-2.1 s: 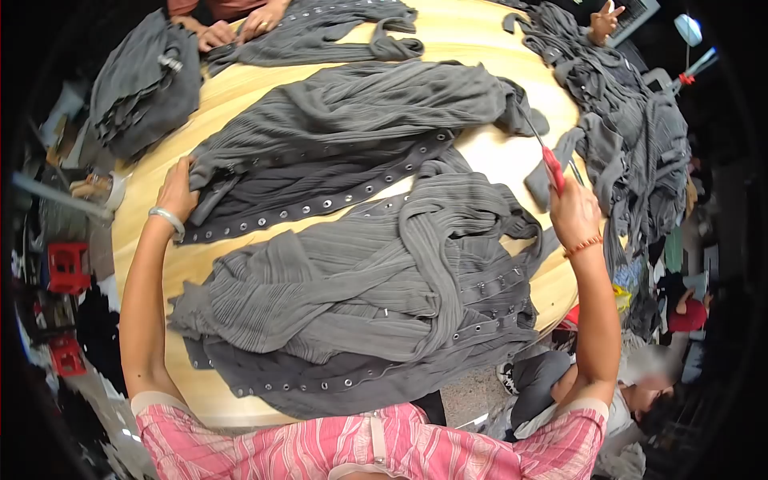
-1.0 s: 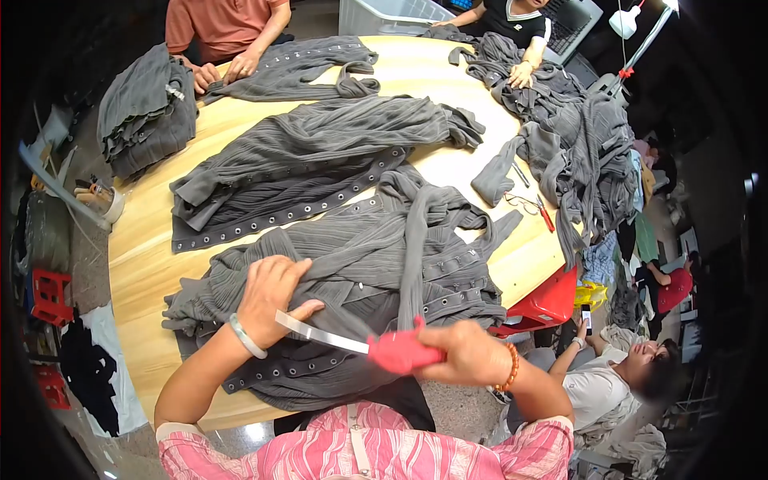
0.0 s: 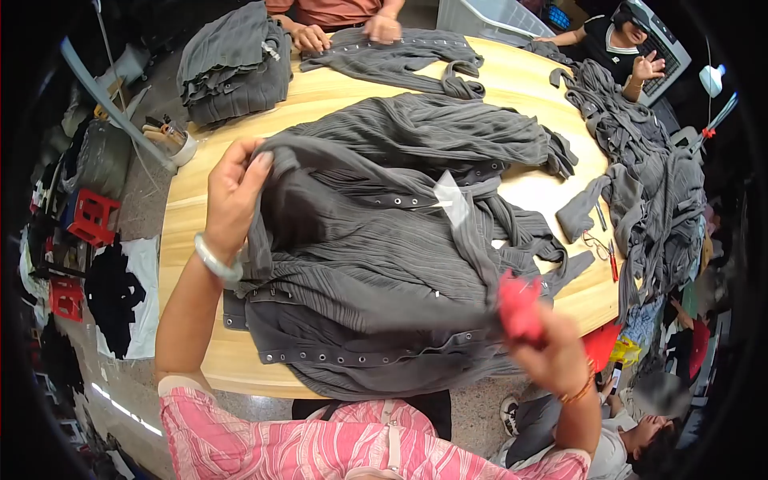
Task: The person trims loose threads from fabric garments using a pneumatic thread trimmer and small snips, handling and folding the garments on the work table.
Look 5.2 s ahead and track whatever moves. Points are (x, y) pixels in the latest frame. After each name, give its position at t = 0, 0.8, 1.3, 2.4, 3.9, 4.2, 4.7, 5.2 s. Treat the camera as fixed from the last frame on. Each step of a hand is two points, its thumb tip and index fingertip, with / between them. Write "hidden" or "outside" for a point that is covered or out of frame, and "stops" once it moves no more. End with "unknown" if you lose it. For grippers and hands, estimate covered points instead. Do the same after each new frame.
red pneumatic tool with metal nozzle: (518, 306) (494, 241) (478, 258) (555, 217) (320, 354) (305, 342) (382, 383) (405, 387)
gray ribbed garment: (372, 246) (396, 235) (386, 228) (385, 230) (396, 245) stops
left hand: (264, 153)/(271, 145) (295, 224)/(297, 217) (298, 291)/(295, 274) (222, 283)/(226, 256) (288, 356)/(275, 323) (288, 358)/(276, 325) (298, 359)/(288, 330) (310, 337)/(322, 321)
right hand: (505, 341)/(511, 317) (495, 271)/(502, 258) (479, 286)/(486, 266) (556, 242)/(561, 228) (333, 368)/(334, 351) (320, 356)/(328, 342) (399, 396)/(399, 379) (423, 400)/(427, 382)

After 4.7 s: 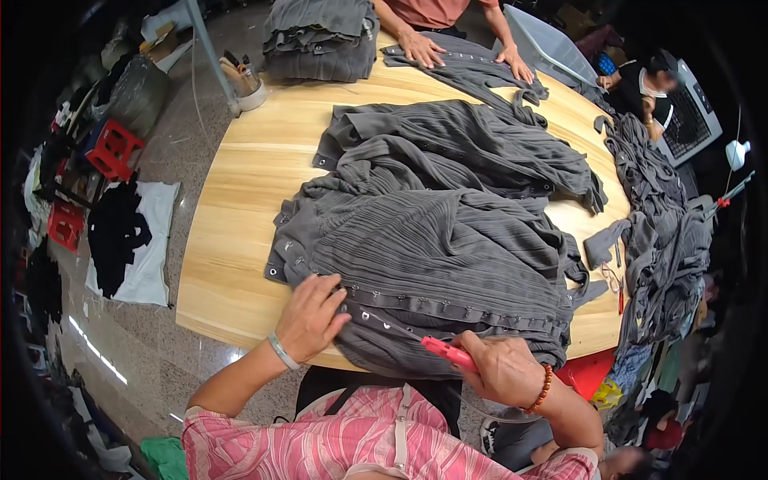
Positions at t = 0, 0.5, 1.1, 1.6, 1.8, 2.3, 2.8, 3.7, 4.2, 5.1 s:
red pneumatic tool with metal nozzle: (446, 352) (461, 360) (496, 367) (523, 369) (511, 383) (536, 382) (567, 391) (538, 370) (484, 369) (625, 194)
gray ribbed garment: (426, 246) (426, 246) (426, 246) (426, 246) (426, 246) (426, 246) (426, 246) (427, 238) (439, 248) (513, 87)
left hand: (347, 324)/(346, 292) (370, 301)/(390, 286) (416, 306)/(448, 294) (419, 319)/(452, 309) (439, 321)/(460, 314) (486, 328)/(507, 322) (530, 321)/(550, 310) (322, 252)/(296, 233) (300, 208)/(305, 194) outside
right hand: (460, 365)/(464, 348) (475, 374)/(481, 357) (505, 382)/(511, 364) (524, 384)/(534, 371) (516, 396)/(528, 385) (537, 398)/(544, 384) (562, 403)/(571, 394) (531, 382)/(538, 363) (486, 385)/(489, 363) (621, 191)/(626, 196)

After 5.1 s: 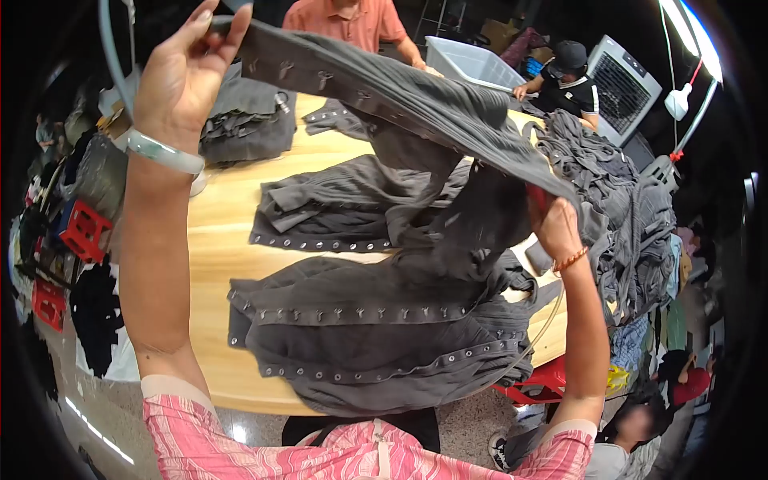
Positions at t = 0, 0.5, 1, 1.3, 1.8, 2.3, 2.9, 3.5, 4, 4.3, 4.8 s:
red pneumatic tool with metal nozzle: (536, 197) (514, 217) (545, 283) (461, 343) (362, 323) (496, 342) (497, 250) (555, 312) (535, 357) (498, 352) (560, 375)
gray ribbed garment: (420, 126) (382, 182) stops
gray ribbed garment: (378, 324) (378, 324) (378, 324) (378, 324) (378, 324) (378, 324) (404, 325) stops
left hand: (202, 17)/(217, 5) (242, 161)/(243, 156) (371, 330)/(374, 297) (388, 355)/(382, 309) (386, 358)/(382, 313) (402, 344)/(410, 318) (425, 328)/(434, 310) (429, 331)/(449, 313) (464, 358)/(478, 327) (466, 357)/(482, 327) (504, 348)/(519, 319)
right hand: (530, 196)/(540, 198) (515, 233)/(516, 213) (543, 299)/(537, 283) (470, 361)/(464, 340) (378, 335)/(372, 314) (499, 366)/(505, 353) (491, 276)/(504, 267) (544, 325)/(549, 329) (530, 370)/(541, 357) (508, 365)/(520, 354) (557, 390)/(567, 380)

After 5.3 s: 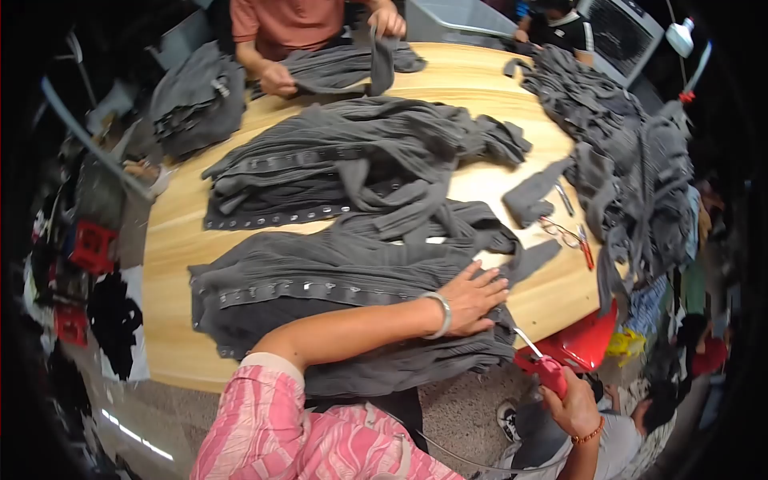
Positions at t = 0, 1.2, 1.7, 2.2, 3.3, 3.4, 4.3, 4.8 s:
red pneumatic tool with metal nozzle: (550, 374) (448, 324) (441, 330) (433, 339) hidden hidden (496, 80) (560, 201)
gray ribbed garment: (354, 292) (320, 303) (308, 299) (327, 303) (385, 126) (411, 80) (364, 118) (345, 129)
left hand: (490, 322)/(504, 292) (206, 294)/(201, 276) (177, 268)/(177, 258) (217, 338)/(208, 298) (81, 168)/(77, 100) (123, 96)/(139, 37) (223, 139)/(230, 125) (229, 264)/(229, 244)
right hand: (542, 392)/(553, 379) (444, 337)/(443, 319) (437, 341)/(436, 324) (429, 352)/(426, 334) (531, 258)/(535, 242) (563, 203)/(569, 184) (495, 91)/(498, 79) (546, 212)/(555, 218)

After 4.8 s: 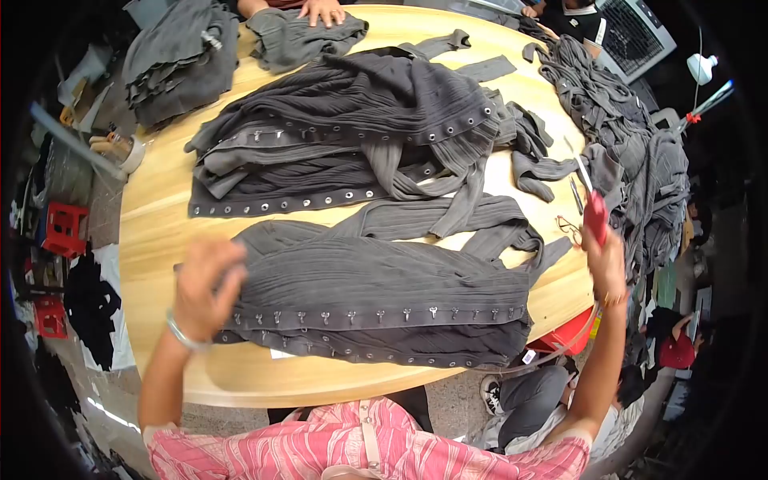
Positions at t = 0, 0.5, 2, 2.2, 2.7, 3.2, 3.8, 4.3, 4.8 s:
red pneumatic tool with metal nozzle: (595, 216) (458, 360) (409, 374) (399, 370) (384, 360) (437, 371) (502, 378) (533, 380) (554, 381)
gray ribbed garment: (378, 288) (378, 288) (349, 271) (357, 269) (374, 268) stops
left hand: (239, 276)/(238, 251) (313, 362)/(297, 319) (214, 324)/(197, 308) (217, 310)/(209, 301) (187, 306)/(185, 306) (314, 332)/(319, 320) (401, 314)/(428, 306) (465, 341)/(491, 314) (506, 338)/(523, 317)
right hand: (582, 225)/(586, 229) (465, 368)/(461, 354) (417, 388)/(409, 370) (410, 381)/(398, 365) (395, 372)/(383, 354) (441, 392)/(446, 370) (502, 395)/(513, 375) (531, 395)/(538, 380) (549, 395)/(558, 387)

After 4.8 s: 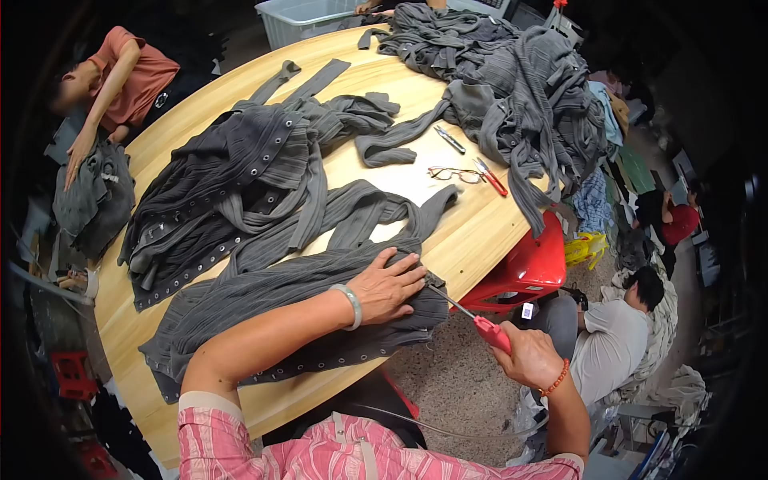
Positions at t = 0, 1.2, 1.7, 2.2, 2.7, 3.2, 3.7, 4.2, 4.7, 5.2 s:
red pneumatic tool with metal nozzle: (492, 334) (310, 418) (233, 380) (236, 382) (285, 240) (364, 95) (401, 104) (358, 298) (348, 336) (363, 248)
gray ribbed garment: (300, 300) (268, 304) (279, 304) (286, 301) (210, 264) (217, 90) (220, 172) (204, 172) stops
gray ribbed garment: (157, 335) (157, 335) (157, 335) (157, 335) (157, 335) (157, 335) (157, 335) (223, 338) (231, 340) (245, 330)
left hand: (410, 311)/(422, 282) (121, 352)/(114, 334) (136, 350)/(133, 325) (183, 376)/(173, 351) unknown
right hand: (492, 350)/(502, 338) (316, 429)/(306, 410) (245, 393)/(232, 373) (252, 388)/(248, 373) (280, 363)/(257, 344) (348, 80)/(355, 83) (398, 122)/(414, 132) (366, 338)/(360, 309) (374, 345)/(357, 332) (358, 267)/(355, 257)

